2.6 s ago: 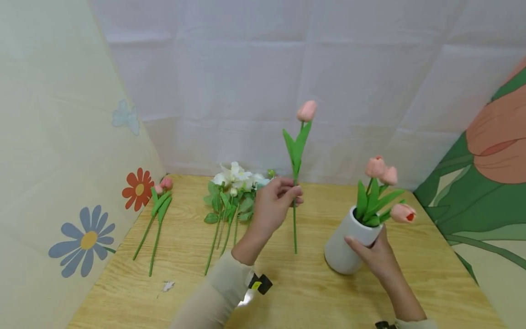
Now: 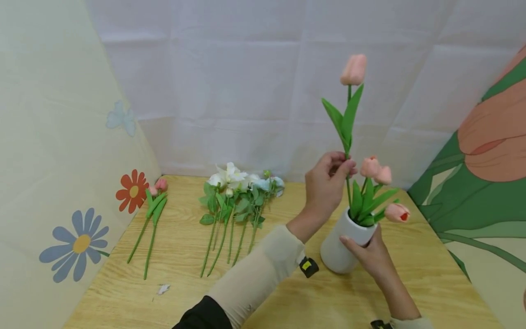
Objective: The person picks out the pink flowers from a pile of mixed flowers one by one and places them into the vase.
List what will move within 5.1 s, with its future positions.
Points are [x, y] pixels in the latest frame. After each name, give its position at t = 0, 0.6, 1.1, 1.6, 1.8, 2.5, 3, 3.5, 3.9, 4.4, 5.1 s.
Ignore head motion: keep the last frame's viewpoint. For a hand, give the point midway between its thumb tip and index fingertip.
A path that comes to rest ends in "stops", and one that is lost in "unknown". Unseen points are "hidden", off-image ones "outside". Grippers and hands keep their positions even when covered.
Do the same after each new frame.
light pink tulip: [347, 135] [360, 154] [358, 174] [354, 191] stops
left hand: [362, 160] [370, 180] [369, 197] [357, 206] [346, 208] [310, 211] [283, 211] [265, 209] [250, 209] [232, 209] [209, 212]

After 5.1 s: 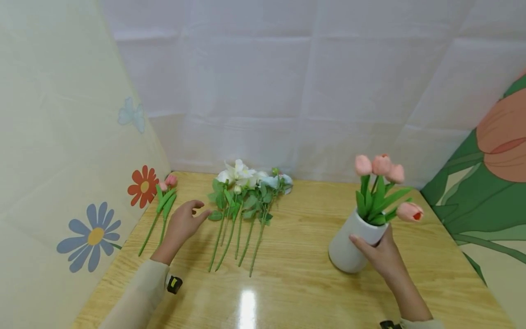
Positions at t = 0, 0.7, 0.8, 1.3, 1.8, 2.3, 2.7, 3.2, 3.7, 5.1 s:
light pink tulip: [165, 218] [165, 218] [165, 218] [165, 218] [165, 218] [165, 218] [167, 212] [166, 213] [167, 213] [171, 202]
left hand: [217, 208] [198, 211] [195, 211] [187, 214] [182, 218] [179, 225] [174, 227] [173, 227] [174, 227] [182, 214]

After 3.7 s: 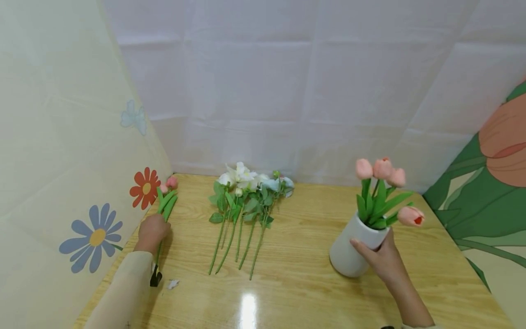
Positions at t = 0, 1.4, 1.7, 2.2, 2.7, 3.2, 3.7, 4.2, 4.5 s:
light pink tulip: [166, 215] [171, 206] [174, 202] [182, 195] [188, 191] [193, 188] [200, 184] [210, 182] [215, 180]
left hand: [175, 229] [183, 216] [187, 211] [195, 204] [201, 200] [208, 197] [216, 194] [226, 192] [233, 191]

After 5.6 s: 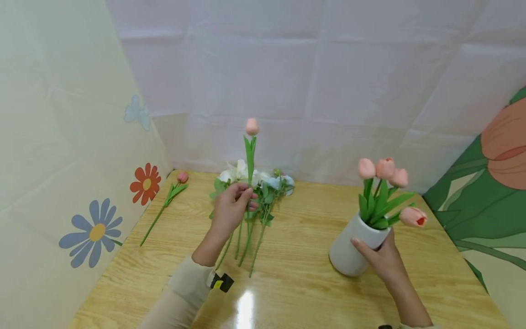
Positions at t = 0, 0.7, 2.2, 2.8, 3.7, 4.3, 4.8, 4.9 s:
light pink tulip: [250, 176] [272, 175] [332, 160] [350, 149] [378, 167] [363, 184] stops
left hand: [264, 189] [285, 190] [349, 179] [369, 167] [391, 187] [369, 205] [329, 209] [320, 207]

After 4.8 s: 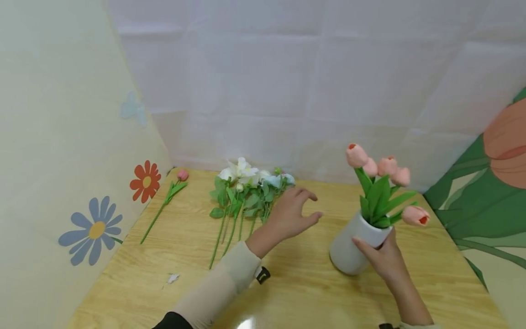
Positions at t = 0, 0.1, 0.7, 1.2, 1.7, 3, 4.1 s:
left hand: [330, 208] [322, 206] [288, 205] [266, 207] [244, 208] [194, 208] [174, 214]

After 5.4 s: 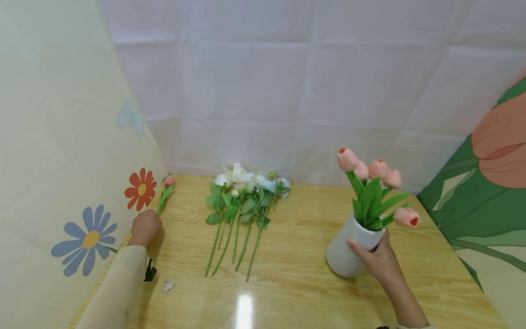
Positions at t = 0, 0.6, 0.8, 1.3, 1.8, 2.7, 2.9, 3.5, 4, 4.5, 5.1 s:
darker pink tulip: [159, 208] [158, 208] [159, 207] [163, 204] [170, 200] [190, 190] [192, 188] [204, 183] [216, 181] [233, 179] [257, 182]
left hand: [165, 225] [165, 220] [168, 219] [175, 212] [181, 208] [200, 199] [203, 198] [215, 193] [228, 191] [246, 190] [271, 195]

